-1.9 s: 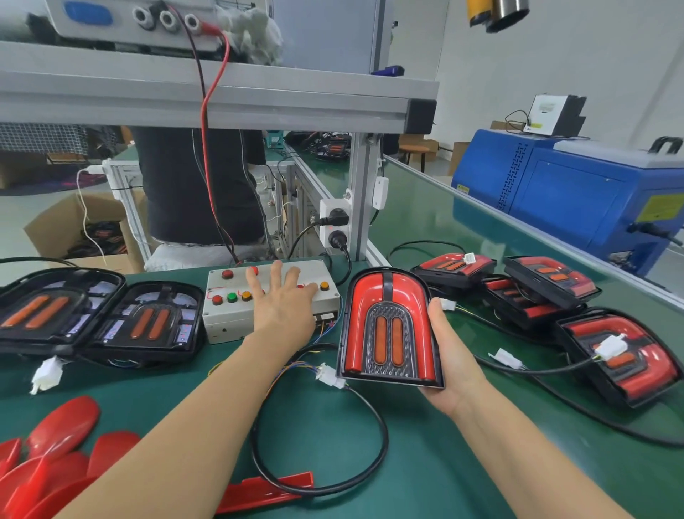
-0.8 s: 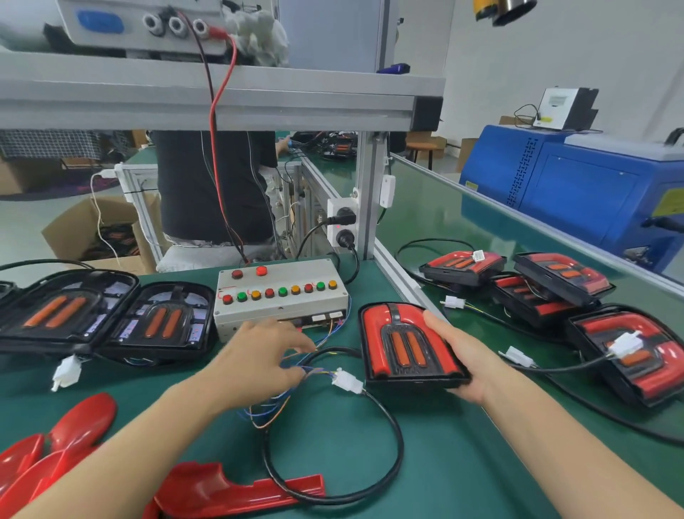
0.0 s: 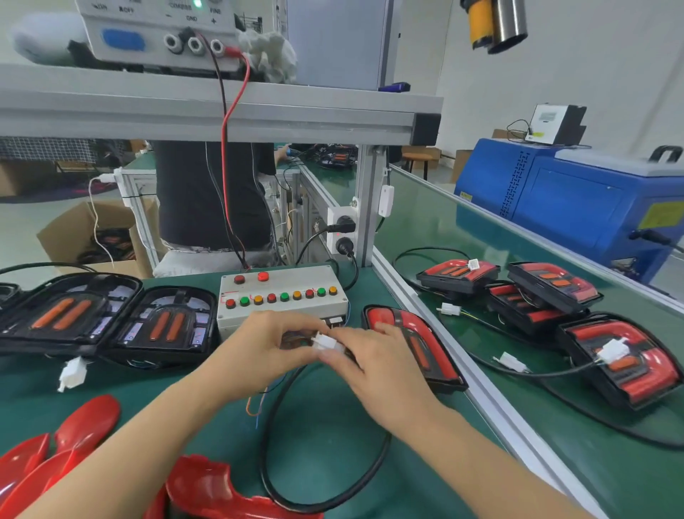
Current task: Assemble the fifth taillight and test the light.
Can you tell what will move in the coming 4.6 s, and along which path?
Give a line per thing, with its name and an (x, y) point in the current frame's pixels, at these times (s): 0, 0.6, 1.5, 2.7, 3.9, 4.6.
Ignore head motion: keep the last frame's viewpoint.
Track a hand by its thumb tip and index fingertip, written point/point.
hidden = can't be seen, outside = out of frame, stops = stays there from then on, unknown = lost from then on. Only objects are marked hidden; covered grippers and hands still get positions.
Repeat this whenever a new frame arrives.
assembled red and black taillight: (420, 345) (420, 345) (414, 346) (626, 273) outside outside
colored test wires with white connector: (267, 385) (274, 382) (301, 400) stops
left hand: (323, 348)/(342, 336) (335, 334)/(338, 329) (370, 327)/(376, 332) (381, 367)/(391, 337) (344, 391)/(373, 360) (342, 394)/(370, 378)
right hand: (315, 346)/(319, 334) (333, 324)/(341, 332) (440, 336)/(438, 345) (631, 292)/(627, 290) (643, 342)/(651, 308) (611, 318)/(609, 304)

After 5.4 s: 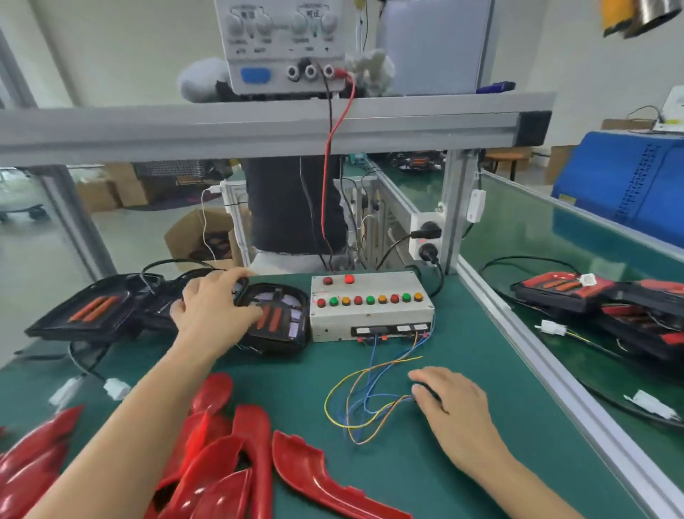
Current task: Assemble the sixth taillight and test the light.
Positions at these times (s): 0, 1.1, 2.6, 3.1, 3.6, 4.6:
black taillight housing with cable: (176, 300) (202, 296) (323, 300) (410, 366) (414, 384) (389, 401)
left hand: (253, 308)/(249, 269) (221, 332)/(229, 291) (354, 364)/(357, 380) (298, 357)/(307, 340) (217, 386)/(197, 394) (329, 264)/(342, 255)
right hand: (416, 381)/(404, 375) (405, 380)/(395, 379) (390, 341)/(374, 320) (437, 346)/(414, 352) (429, 364)/(419, 366) (386, 385)/(373, 342)

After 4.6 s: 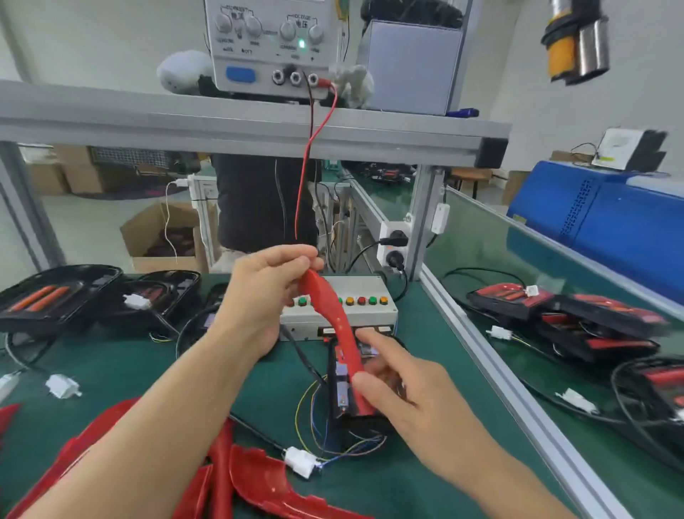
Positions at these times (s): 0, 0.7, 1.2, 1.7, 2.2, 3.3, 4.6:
black taillight housing with cable: (358, 385) (375, 385) (376, 380) (379, 386) (375, 392) (375, 396) hidden
curved red plastic lens: (337, 321) (402, 360) (397, 352) (402, 346) (398, 350) (398, 354) hidden
left hand: (303, 263)/(316, 254) (334, 355)/(335, 347) (334, 354)/(335, 343) (367, 301)/(370, 310) (368, 316)/(374, 317) (370, 323)/(375, 328) unknown
right hand: (353, 377)/(342, 337) (410, 374)/(412, 379) (407, 385)/(397, 363) (414, 392)/(411, 349) (410, 387)/(410, 355) (406, 399)/(392, 388) unknown

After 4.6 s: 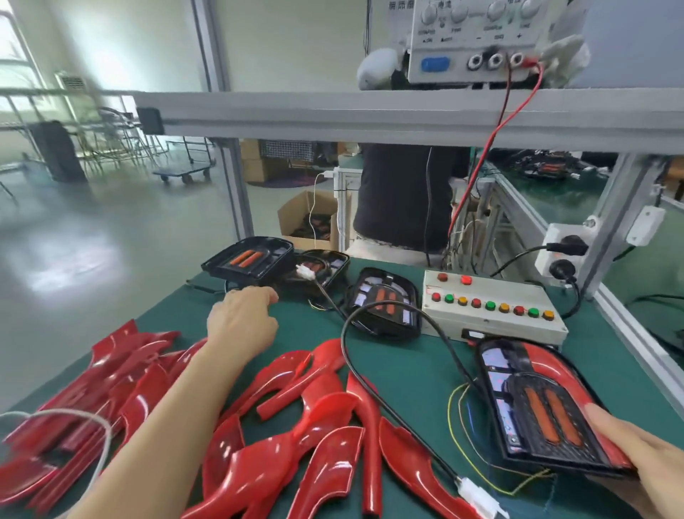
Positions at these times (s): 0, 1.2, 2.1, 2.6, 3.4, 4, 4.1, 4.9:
black taillight housing with cable: hidden (541, 405) (537, 409) (543, 406) (569, 399) (559, 365) (564, 364) (557, 377)
curved red plastic lens: hidden (570, 386) (590, 379) (596, 382) (604, 387) (593, 342) (599, 342) (593, 351)
curved red plastic lens: hidden (293, 260) (539, 356) (583, 382) (522, 375) (518, 355) (521, 353) (511, 362)

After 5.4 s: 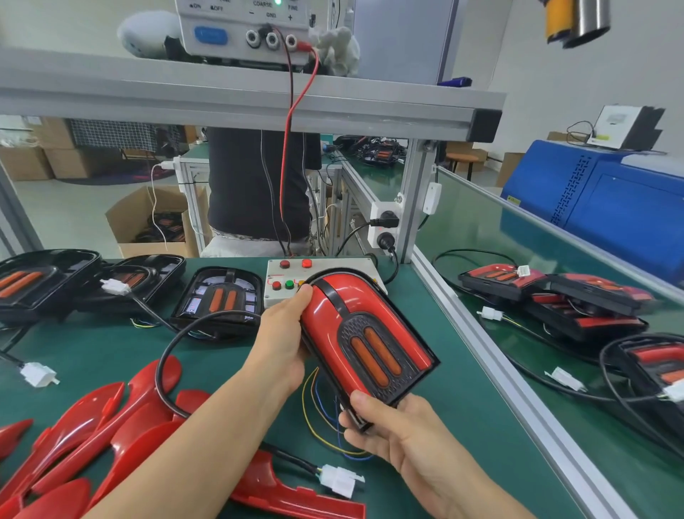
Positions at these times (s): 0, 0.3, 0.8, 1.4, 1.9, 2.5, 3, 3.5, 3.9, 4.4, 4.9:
black taillight housing with cable: (367, 345) (366, 345) (365, 345) (379, 339) (372, 311) (502, 290) (458, 321) (447, 366) (454, 364) (448, 357) (468, 350)
curved red plastic lens: (389, 317) (387, 317) (388, 317) (402, 312) (407, 296) (487, 264) (490, 307) (475, 351) (480, 351) (470, 344) (492, 344)
curved red plastic lens: (331, 342) (330, 342) (328, 343) (340, 336) (341, 288) (512, 282) (428, 302) (408, 356) (416, 353) (414, 347) (440, 331)
left hand: (312, 285)/(325, 295) (314, 282)/(322, 294) (313, 278)/(325, 293) (322, 270)/(335, 283) (351, 288)/(368, 272) (267, 382)/(318, 389) (323, 394)/(332, 393) (287, 342)/(282, 348) (282, 329)/(279, 331) (307, 310)/(311, 306) (340, 299)/(345, 295)
right hand: (348, 408)/(337, 393) (347, 411)/(341, 398) (347, 413)/(338, 398) (347, 408)/(351, 387) (474, 327)/(418, 328) (558, 280)/(491, 259) (516, 293)/(460, 289) (466, 328)/(443, 341) (474, 332)/(463, 357) (479, 327)/(474, 348) (399, 437)/(385, 428)

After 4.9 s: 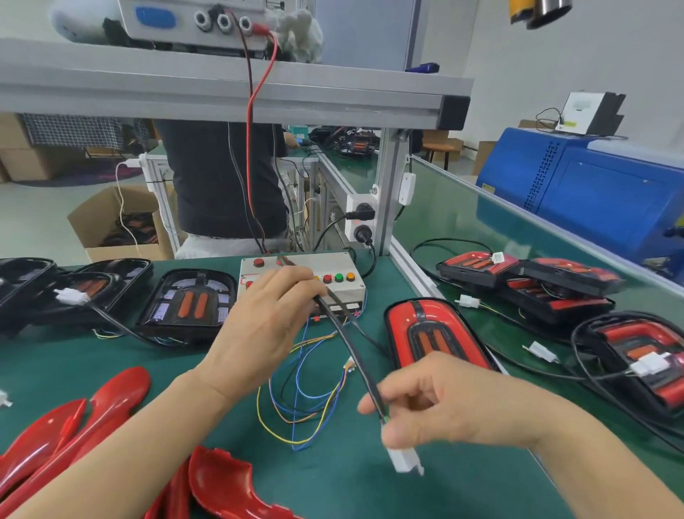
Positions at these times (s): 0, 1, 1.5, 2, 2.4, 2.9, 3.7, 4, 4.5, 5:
black taillight housing with cable: (436, 340) (436, 340) (436, 340) (436, 340) (436, 340) (444, 339) (446, 337) (433, 334) (408, 329) (408, 334)
curved red plastic lens: (463, 330) (463, 330) (463, 330) (463, 330) (463, 330) (465, 327) (471, 321) (458, 318) (436, 314) (436, 320)
curved red plastic lens: (401, 332) (401, 332) (401, 332) (401, 332) (401, 332) (413, 330) (415, 317) (403, 317) (380, 312) (374, 315)
colored test wires with white connector: (301, 392) (274, 396) (264, 400) (269, 420) (267, 395) stops
left hand: (312, 297)/(319, 292) (315, 355)/(319, 356) (309, 355)/(313, 357) (333, 389)/(337, 357) (350, 347)/(354, 305) (277, 311)/(286, 284) (331, 334)/(350, 309) (342, 353)/(365, 312) (304, 308)/(320, 301) (243, 307)/(250, 270)
right hand: (376, 436)/(362, 428) (342, 312)/(354, 335) (320, 326)/(326, 340) (308, 377)/(330, 398) (323, 379)/(348, 417) (458, 325)/(462, 355) (460, 333)/(437, 330) (449, 330)/(429, 326) (427, 317)/(406, 319) (447, 312)/(421, 313)

